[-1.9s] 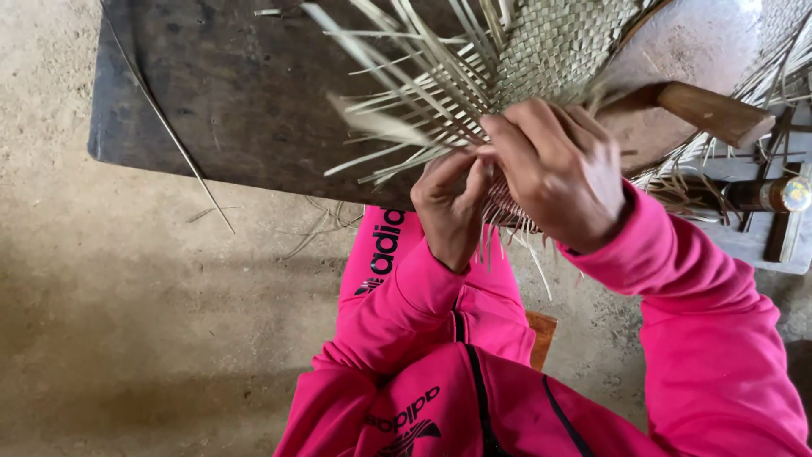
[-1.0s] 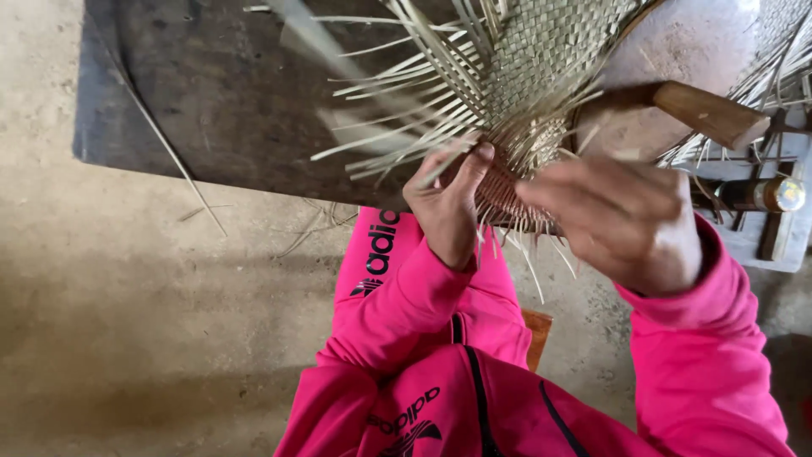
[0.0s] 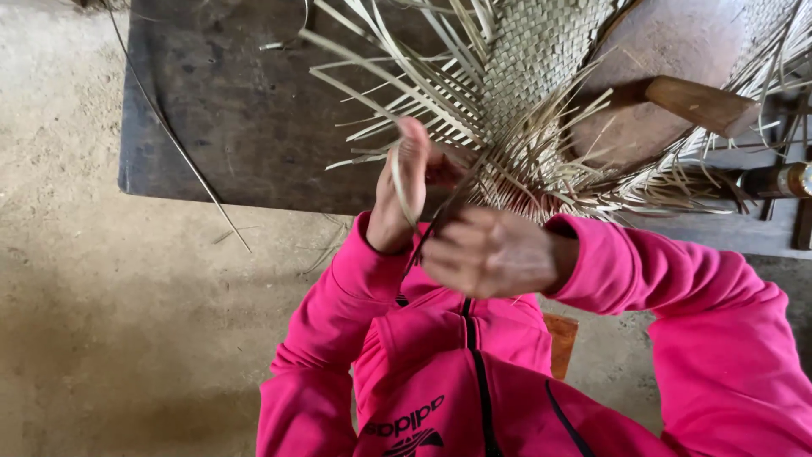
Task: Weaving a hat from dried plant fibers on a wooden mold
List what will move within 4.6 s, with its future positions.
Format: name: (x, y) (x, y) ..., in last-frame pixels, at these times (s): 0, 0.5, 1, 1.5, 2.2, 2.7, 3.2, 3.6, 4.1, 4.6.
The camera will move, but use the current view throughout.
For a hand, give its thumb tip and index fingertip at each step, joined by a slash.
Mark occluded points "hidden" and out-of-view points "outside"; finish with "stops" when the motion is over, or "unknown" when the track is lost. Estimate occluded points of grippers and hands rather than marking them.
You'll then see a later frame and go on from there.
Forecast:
partly woven straw hat: (527, 79) (522, 79) (519, 84) (521, 82) (521, 83) (525, 85) (526, 60) (519, 76) (520, 57) (516, 66)
left hand: (408, 116)/(468, 164) (472, 165)/(474, 176) (465, 165)/(477, 167) (463, 168)/(474, 174) (468, 166)/(480, 171) (457, 164)/(472, 158) (467, 164)/(471, 149) (467, 159)/(476, 164) (473, 157)/(476, 169) (471, 154)/(480, 140)
right hand: (442, 252)/(438, 248) (474, 189)/(480, 181) (482, 170)/(488, 175) (494, 114)/(504, 139) (464, 149)/(478, 151) (501, 169)/(486, 169) (468, 103)/(466, 127) (477, 149)/(476, 158) (466, 88)/(462, 115) (463, 122)/(465, 128)

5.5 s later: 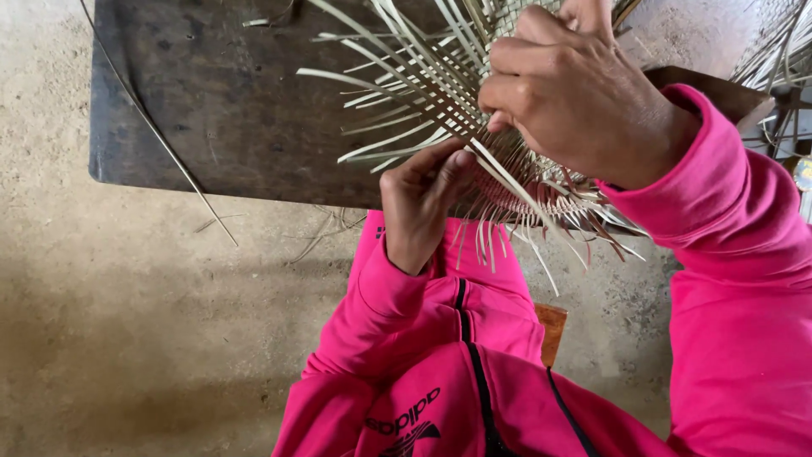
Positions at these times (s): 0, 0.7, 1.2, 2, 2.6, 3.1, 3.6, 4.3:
partly woven straw hat: (507, 63) (496, 61) (495, 63) (517, 49) (515, 61) (518, 40) (519, 47) (528, 43)
left hand: (463, 161)/(465, 144) (459, 167)/(465, 161) (469, 164)/(464, 148) (463, 150)/(469, 144) (463, 137)/(477, 133) (470, 141)/(475, 147) (468, 137)/(481, 140) (475, 145)/(472, 139)
right hand: (483, 111)/(505, 116) (496, 115)/(503, 122) (492, 92)/(496, 118) (491, 93)/(469, 109) (500, 142)/(496, 163) (457, 71)/(458, 101) (474, 115)/(471, 134) (531, 100)/(499, 123)

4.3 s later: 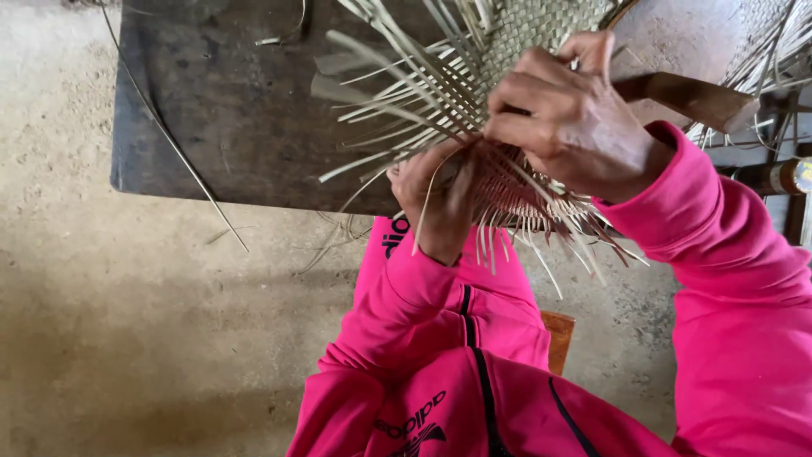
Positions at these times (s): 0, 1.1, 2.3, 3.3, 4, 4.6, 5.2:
partly woven straw hat: (523, 53) (522, 78) (530, 67) (526, 78) (525, 73) (525, 79) (537, 58)
left hand: (475, 151)/(472, 145) (469, 148)/(467, 161) (469, 155)/(467, 176) (466, 155)/(474, 154) (471, 151)/(482, 155) (472, 147)/(481, 147) (476, 146)/(478, 169)
right hand: (527, 107)/(497, 129) (443, 251)/(422, 241) (549, 105)/(538, 114) (506, 138)/(495, 156) (494, 123)/(487, 148) (516, 156)/(506, 169) (478, 105)/(489, 130)

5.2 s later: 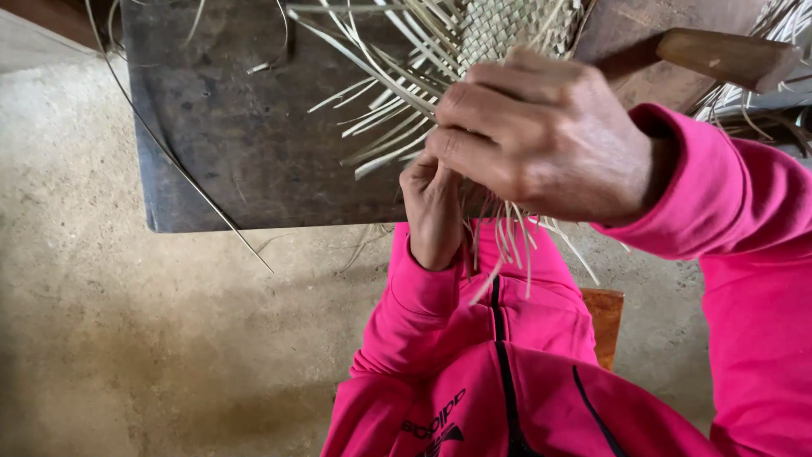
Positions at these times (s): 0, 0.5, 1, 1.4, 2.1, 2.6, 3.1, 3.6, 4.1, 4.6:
partly woven straw hat: (501, 44) (496, 35) (502, 26) (512, 18) (525, 23) (506, 44) (511, 32) (513, 34) (507, 36) (498, 62)
left hand: (458, 146)/(466, 168) (461, 140)/(463, 131) (460, 142)/(459, 134) (457, 146)/(459, 143) (466, 142)/(473, 146) (466, 138)/(451, 153) (471, 154)/(471, 159) (449, 138)/(432, 160) (467, 150)/(446, 129) (331, 256)/(349, 253)
right hand: (434, 115)/(454, 137) (467, 117)/(448, 108) (457, 117)/(469, 126) (461, 115)/(455, 121) (423, 121)/(425, 121) (520, 219)/(514, 235) (470, 123)/(478, 127) (497, 124)/(477, 147) (429, 263)/(433, 258) (482, 182)/(472, 185)

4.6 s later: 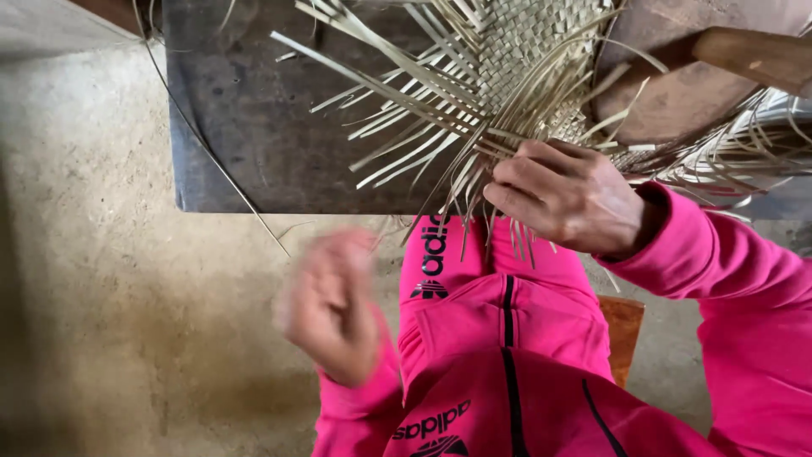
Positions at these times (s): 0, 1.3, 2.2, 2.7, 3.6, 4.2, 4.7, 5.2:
partly woven straw hat: (527, 63) (518, 54) (506, 55) (521, 40) (526, 40) (516, 26) (532, 14) (520, 36)
left hand: (348, 249)/(366, 247) (466, 151)/(471, 143) (465, 140)/(474, 147) (468, 148)/(476, 139) (471, 157)/(473, 137) (462, 152)/(467, 150) (468, 145)/(471, 131) (465, 137)/(471, 150)
right hand: (503, 184)/(492, 186) (480, 162)/(493, 165) (585, 46)/(562, 71) (474, 109)/(477, 129) (469, 119)/(468, 139) (454, 70)/(456, 109) (459, 123)/(470, 113) (492, 103)/(476, 143)

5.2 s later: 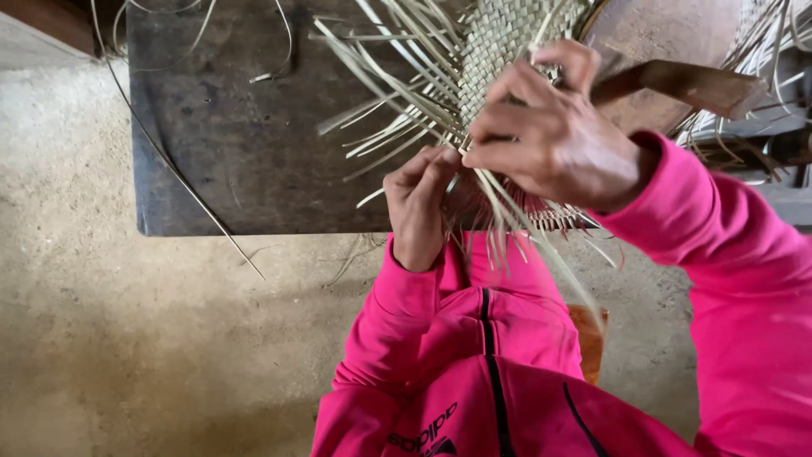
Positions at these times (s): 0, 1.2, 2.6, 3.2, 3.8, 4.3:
partly woven straw hat: (501, 63) (494, 53) (518, 60) (509, 59) (511, 61) (503, 63)
right hand: (477, 123)/(464, 160) (450, 87)/(436, 122) (440, 234)/(425, 244) (477, 181)/(485, 185) (467, 156)/(471, 155) (576, 19)/(540, 62)

